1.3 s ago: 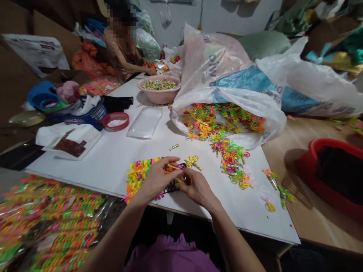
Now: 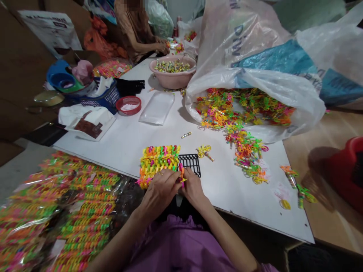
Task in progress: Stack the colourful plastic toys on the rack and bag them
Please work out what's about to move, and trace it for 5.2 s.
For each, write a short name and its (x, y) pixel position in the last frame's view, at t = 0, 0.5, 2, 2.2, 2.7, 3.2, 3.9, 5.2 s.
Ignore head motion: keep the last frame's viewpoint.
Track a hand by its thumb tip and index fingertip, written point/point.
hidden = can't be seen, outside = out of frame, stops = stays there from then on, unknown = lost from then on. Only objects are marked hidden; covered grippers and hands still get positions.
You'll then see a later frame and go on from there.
yellow plastic toy: (204, 152) (204, 152) (189, 158) (179, 157) (177, 154) hidden hidden hidden
yellow and green plastic toy: hidden hidden hidden hidden hidden (235, 130) (205, 161) (181, 170)
left hand: (180, 182)/(182, 173) (176, 173)/(178, 166) (177, 159)/(179, 154) (178, 159)/(182, 157) (182, 161)/(182, 159) (182, 163)/(185, 161) (184, 161)/(183, 160) (182, 178)/(183, 168)
right hand: (180, 180)/(178, 176) (197, 165)/(195, 162) (189, 165)/(187, 163) (183, 163)/(179, 160) (181, 165)/(179, 161) (228, 138)/(223, 136) (216, 163)/(217, 162) (182, 175)/(178, 174)

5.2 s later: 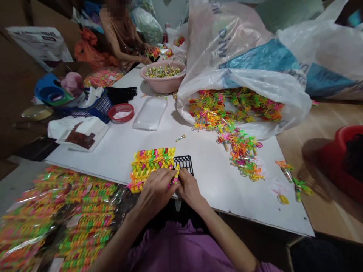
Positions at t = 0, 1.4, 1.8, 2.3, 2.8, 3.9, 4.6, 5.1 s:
pink and yellow plastic toy: hidden hidden (225, 140) (195, 156) (185, 161) (185, 159) hidden hidden
green plastic toy: hidden hidden hidden hidden hidden hidden (237, 136) (208, 164)
left hand: (176, 183)/(177, 173) (167, 162)/(168, 161) (170, 164)/(169, 161) (177, 162)/(177, 161) (182, 161)/(185, 160) (185, 165)/(186, 164) (181, 165)/(181, 167) (176, 158)/(175, 160)
right hand: (177, 180)/(174, 179) (178, 186)/(177, 185) (227, 145)/(228, 143) (197, 163)/(198, 164) (183, 165)/(180, 163) (183, 170)/(183, 166) (241, 131)/(238, 132) (213, 165)/(213, 160)

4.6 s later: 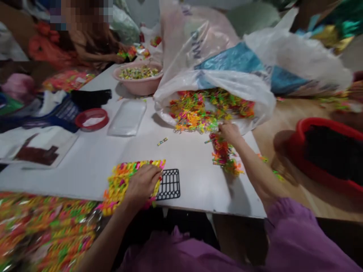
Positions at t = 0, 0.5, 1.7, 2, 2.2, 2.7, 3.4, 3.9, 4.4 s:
black plastic rack with stacked toys: (143, 184) (135, 184) (137, 178) stops
green plastic toy: (216, 136) (190, 167) (187, 189) (194, 192) (197, 193) (188, 190) stops
small yellow plastic wheel: (259, 191) (259, 191) (259, 191) (259, 191) (258, 190) (198, 187) (194, 188) stops
left hand: (160, 174)/(161, 175) (154, 166)/(154, 169) (186, 191)/(186, 174) (201, 193)/(196, 192) (206, 196)/(201, 193) (195, 192)/(192, 188) (195, 196)/(191, 190) (195, 193)/(193, 193) (195, 192)/(194, 190)
right hand: (219, 131)/(218, 132) (195, 168)/(194, 163) (193, 202)/(187, 196) (227, 193)/(224, 188) (261, 193)/(260, 189) (199, 189)/(197, 188) (197, 189)/(194, 186) stops

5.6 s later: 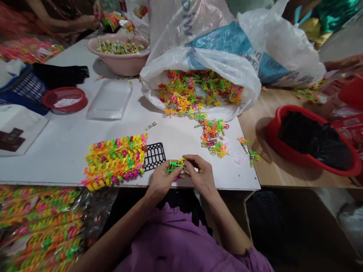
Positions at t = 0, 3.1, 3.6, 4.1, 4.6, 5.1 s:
green plastic toy: (176, 165) hidden hidden hidden (165, 142) (149, 161)
small yellow plastic wheel: (181, 162) hidden hidden hidden (165, 148) hidden

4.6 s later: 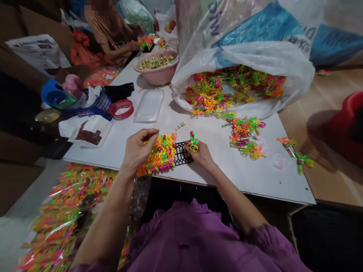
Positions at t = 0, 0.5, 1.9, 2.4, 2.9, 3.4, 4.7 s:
green plastic toy: (193, 141) (180, 158) hidden hidden hidden hidden hidden
orange and magenta plastic toy: hidden hidden (217, 124) (207, 137) (184, 140) (179, 137) (179, 141)
left hand: (158, 137)/(159, 134) (173, 160)/(176, 155) (172, 166)/(178, 163) (177, 162)/(178, 159) (179, 143)/(182, 141) stops
right hand: (187, 149)/(185, 146) (179, 162)/(177, 162) (217, 131)/(215, 131) (211, 141)/(213, 140) (182, 146)/(180, 145) (183, 147)/(180, 146) (184, 145)/(184, 143)

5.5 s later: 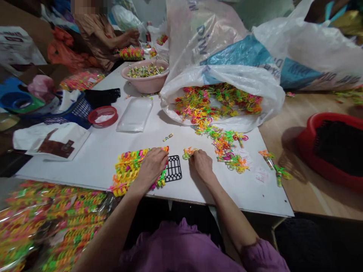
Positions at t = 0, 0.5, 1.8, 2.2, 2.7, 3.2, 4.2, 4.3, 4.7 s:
black plastic rack with stacked toys: (147, 170) (148, 169) (149, 171) (149, 171) (150, 171) (153, 172) (154, 169) (152, 169) (153, 165)
orange, yellow and green plastic toy: (188, 153) (180, 169) hidden hidden hidden hidden hidden hidden hidden
pink, orange and green plastic toy: hidden hidden hidden hidden hidden (232, 145) (188, 158) (180, 157) (177, 153)
left hand: (169, 156)/(170, 157) (164, 153)/(167, 150) (137, 161)/(139, 155) (169, 182)/(167, 174) (170, 181)/(174, 176) (168, 181)/(170, 174) (174, 160)/(178, 158) (174, 159)/(178, 157) (180, 162)/(180, 158)
right hand: (193, 158)/(195, 157) (175, 173)/(175, 171) (224, 160)/(222, 159) (216, 163)/(214, 158) (214, 161)/(211, 157) (231, 147)/(229, 148) (181, 163)/(179, 162) (178, 163)/(177, 161) (176, 166)/(175, 162)

